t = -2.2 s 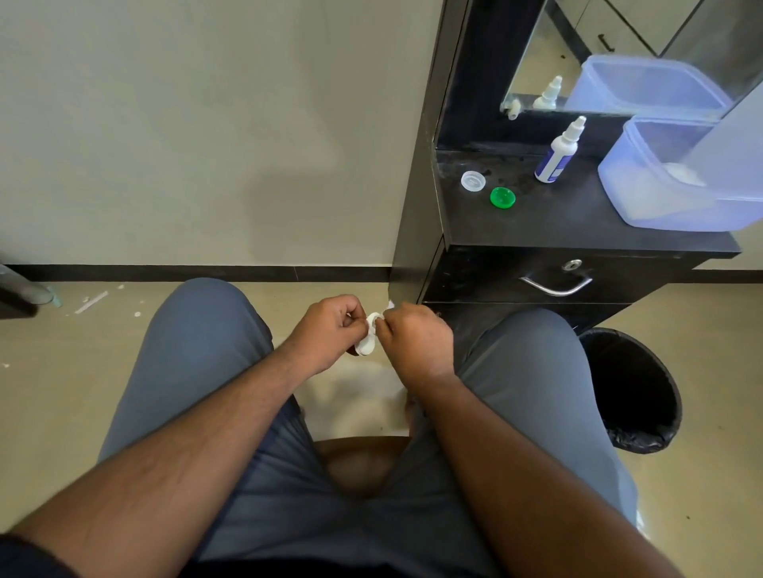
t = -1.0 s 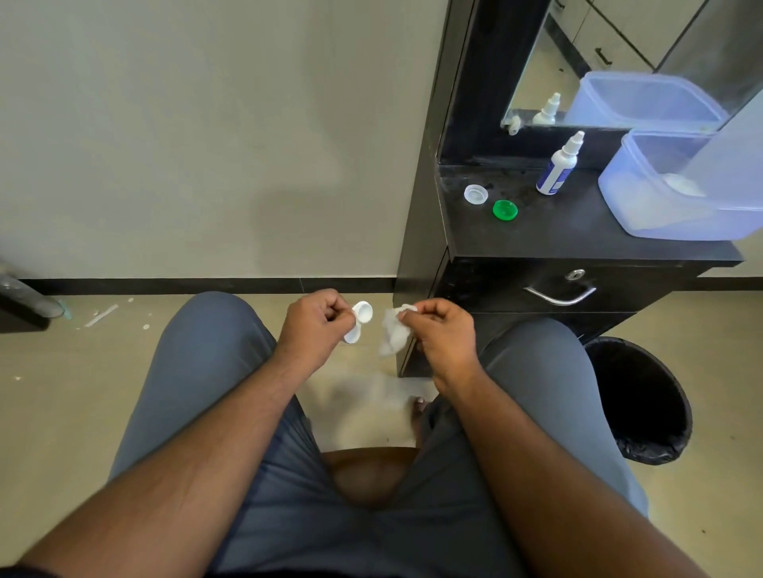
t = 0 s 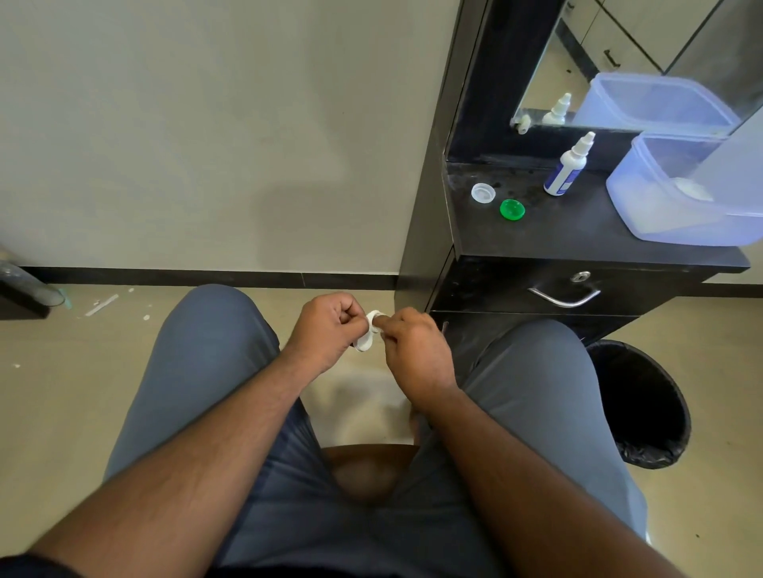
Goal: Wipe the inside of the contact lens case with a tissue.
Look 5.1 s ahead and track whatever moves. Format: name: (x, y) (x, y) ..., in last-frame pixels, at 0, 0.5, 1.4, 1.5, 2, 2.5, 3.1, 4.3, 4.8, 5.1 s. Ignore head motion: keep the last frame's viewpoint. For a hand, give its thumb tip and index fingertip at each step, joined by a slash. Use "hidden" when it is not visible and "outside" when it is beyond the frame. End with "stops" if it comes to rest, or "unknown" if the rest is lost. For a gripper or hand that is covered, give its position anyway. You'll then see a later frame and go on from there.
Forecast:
white contact lens case: (368, 331) (369, 321) (375, 339) (375, 341) (377, 333) (370, 333) (375, 349) (353, 343) (363, 340) (354, 345)
white tissue: (378, 327) (409, 317) (396, 341) (396, 342) (390, 350) (405, 329) (402, 323) (375, 351) (393, 326) (367, 339)
left hand: (360, 323)/(362, 327) (357, 317)/(362, 320) (369, 329)/(370, 334) (370, 332)/(371, 337) (365, 330)/(367, 334) (362, 324)/(364, 328) (372, 339)/(375, 338) (350, 331)/(351, 333) (358, 331)/(357, 334) (356, 332)/(358, 335)
right hand: (386, 330)/(375, 313) (423, 300)/(412, 286) (384, 326)/(391, 319) (384, 327)/(394, 321) (392, 327)/(399, 330) (392, 317)/(399, 297) (399, 308)/(399, 314) (378, 339)/(378, 353) (396, 324)/(393, 322) (376, 338)/(365, 322)

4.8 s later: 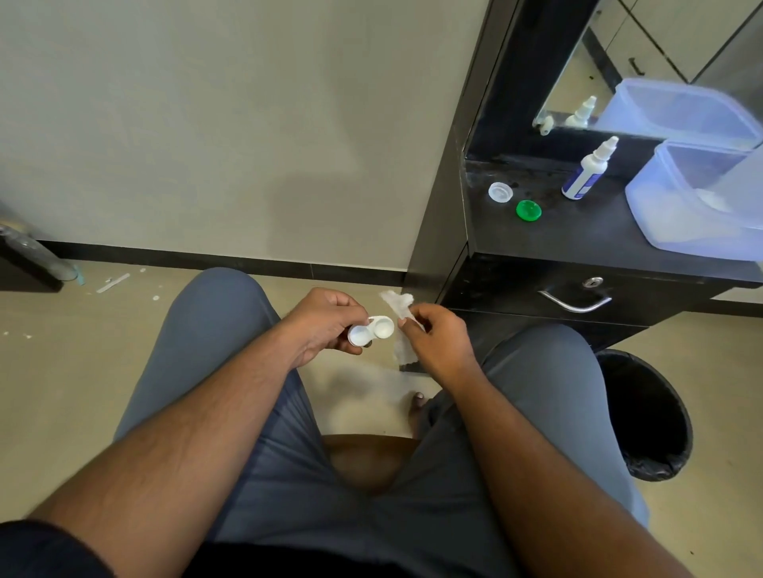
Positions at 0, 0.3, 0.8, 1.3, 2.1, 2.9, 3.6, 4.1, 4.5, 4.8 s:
white contact lens case: (371, 331) (362, 335) (366, 345) (376, 337) (386, 336) (367, 340) (362, 357) (382, 337) (374, 350) (373, 352)
white tissue: (402, 319) (375, 330) (379, 329) (384, 317) (394, 308) (378, 331) (371, 357) (392, 328) (386, 344) (385, 342)
left hand: (367, 322)/(366, 325) (365, 323)/(366, 326) (373, 335)/(371, 334) (379, 324)/(378, 324) (387, 329)/(390, 329) (367, 329)/(370, 336) (361, 343)/(367, 349) (377, 329)/(382, 329) (374, 342)/(372, 341) (369, 343)/(370, 345)
right hand: (405, 318)/(402, 315) (384, 330)/(375, 313) (380, 333)/(377, 328) (384, 325)/(383, 315) (400, 313)/(400, 311) (387, 331)/(378, 321) (373, 350)/(367, 339) (401, 332)/(396, 323) (388, 341)/(386, 327) (389, 338)/(384, 325)

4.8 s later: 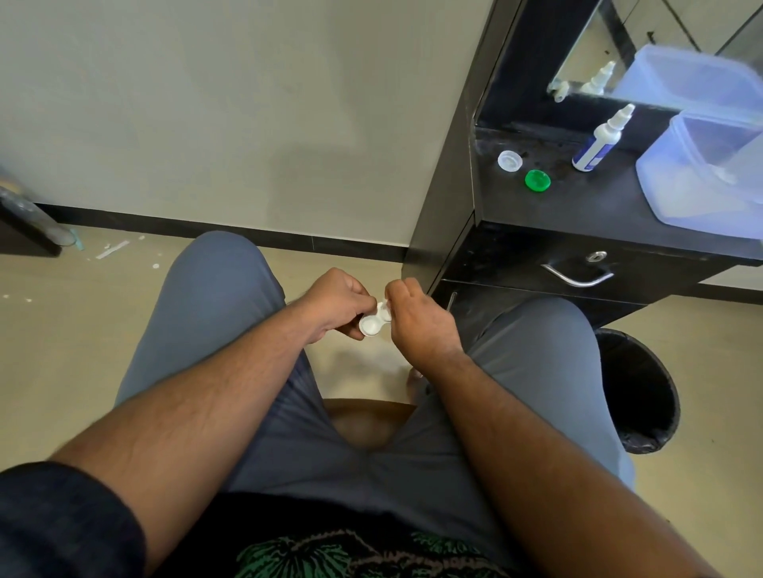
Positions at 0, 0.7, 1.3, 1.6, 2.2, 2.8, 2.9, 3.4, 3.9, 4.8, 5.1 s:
white contact lens case: (376, 319) (370, 326) (379, 316) (378, 318) (399, 294) (377, 300) (378, 301) (383, 312) (400, 301) (387, 295) (373, 320)
white tissue: (387, 310) (383, 321) (391, 308) (388, 310) (403, 312) (416, 292) (410, 287) (401, 331) (407, 335) (397, 324) (389, 346)
left hand: (372, 310)/(372, 313) (370, 315)/(377, 319) (374, 306)/(380, 311) (373, 311)/(377, 316) (397, 294)/(391, 313) (368, 293)/(377, 306) (370, 291)/(379, 306) (380, 302)/(385, 313) (392, 301)/(395, 310) (379, 290)/(386, 299) (369, 301)/(376, 316)
right hand: (392, 306)/(387, 293) (386, 314)/(388, 316) (397, 300)/(397, 306) (391, 299)/(392, 305) (406, 291)/(401, 291) (411, 288)/(409, 285) (401, 297)/(396, 292) (390, 307)/(393, 309) (404, 292)/(399, 299) (391, 302)/(387, 295) (375, 322)/(376, 316)

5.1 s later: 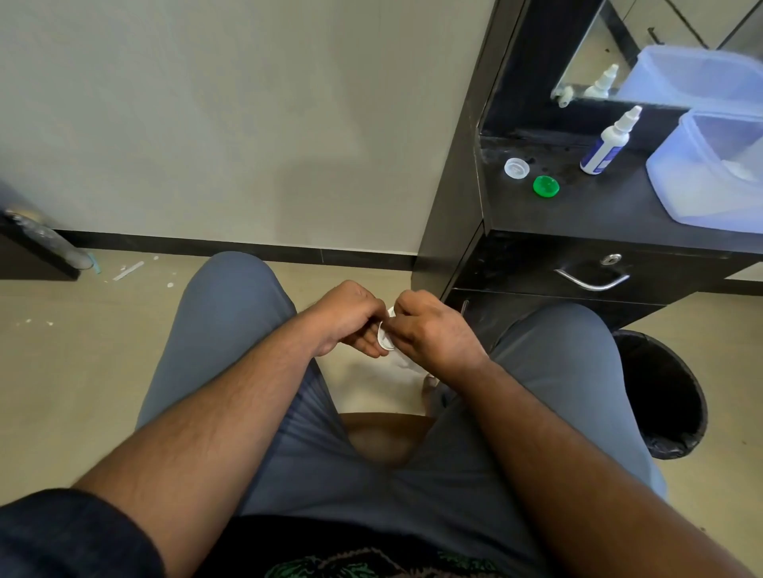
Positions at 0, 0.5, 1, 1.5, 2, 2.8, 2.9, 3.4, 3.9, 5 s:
white contact lens case: (386, 333) (400, 305) (405, 294) (393, 285) (386, 305) (381, 303) (381, 304) (397, 293) (390, 292) (387, 298)
white tissue: (403, 359) (411, 338) (411, 332) (422, 320) (396, 348) (392, 316) (394, 314) (403, 325) (406, 329) (394, 333)
left hand: (381, 314)/(389, 329) (389, 302)/(396, 313) (399, 300)/(405, 302) (384, 286)/(386, 290) (377, 307)/(378, 307) (382, 313)/(386, 314) (383, 314)/(388, 317) (391, 304)/(389, 315) (381, 300)/(384, 300) (379, 299)/(384, 300)
right hand: (388, 335)/(389, 329) (403, 307)/(400, 304) (416, 303)/(413, 301) (426, 291)/(424, 286) (395, 318)/(389, 312) (390, 318)/(391, 323) (390, 317)/(390, 323) (430, 289)/(424, 294) (405, 305)/(401, 300) (403, 312)/(398, 306)

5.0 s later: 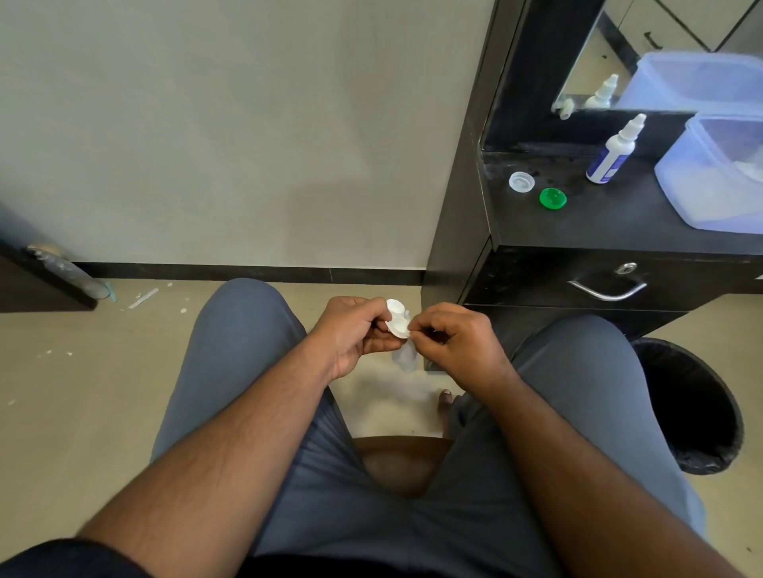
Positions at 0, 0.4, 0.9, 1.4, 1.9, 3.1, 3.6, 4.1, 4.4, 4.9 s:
white contact lens case: (397, 318) (397, 312) (405, 323) (404, 293) (409, 299) (412, 324) stops
white tissue: (407, 354) (403, 353) (407, 355) (408, 337) (409, 336) (422, 350) (425, 345) (419, 345) (420, 346) (413, 347)
left hand: (389, 320)/(394, 321) (389, 313)/(397, 313) (397, 322)/(402, 324) (397, 297)/(401, 300) (396, 301)/(406, 310) (400, 315)/(407, 328) (404, 312)/(412, 321) (399, 305)/(405, 313) (405, 311)/(408, 316) (402, 321)/(404, 321)
right hand: (414, 332)/(409, 326) (417, 331)/(412, 322) (420, 327)/(415, 315) (426, 315)/(423, 305) (429, 310)/(425, 305) (434, 311)/(430, 305) (440, 305)/(434, 300) (435, 315)/(428, 312) (439, 307)/(432, 302) (431, 311)/(424, 310)

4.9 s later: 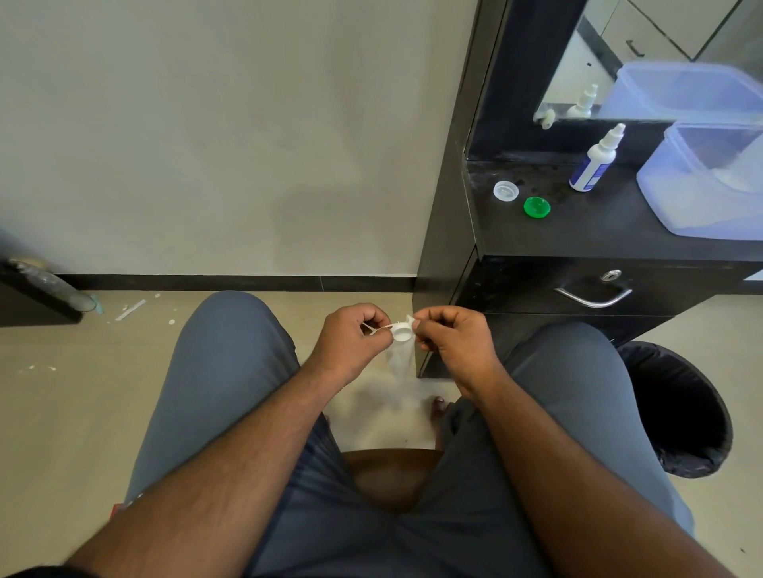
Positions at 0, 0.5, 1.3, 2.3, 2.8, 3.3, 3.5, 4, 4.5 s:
white contact lens case: (398, 333) (401, 341) (400, 336) (394, 320) (401, 309) (387, 305) (388, 303) (388, 303) (397, 306)
white tissue: (401, 359) (403, 359) (403, 353) (410, 331) (412, 334) (397, 334) (396, 337) (407, 346) (401, 338)
left hand: (389, 333)/(392, 333) (392, 336)/(398, 333) (390, 330)/(400, 325) (388, 322)/(388, 323) (391, 315)/(395, 317) (386, 316)/(390, 321) (390, 315)/(390, 319) (387, 316)/(385, 320) (391, 319)/(394, 325)
right hand: (418, 322)/(411, 321) (415, 335)/(410, 338) (412, 332)/(404, 332) (417, 315)/(411, 310) (424, 308)/(422, 301) (407, 319)/(407, 308) (402, 321)/(401, 311) (407, 322)/(404, 314) (422, 312)/(422, 304)

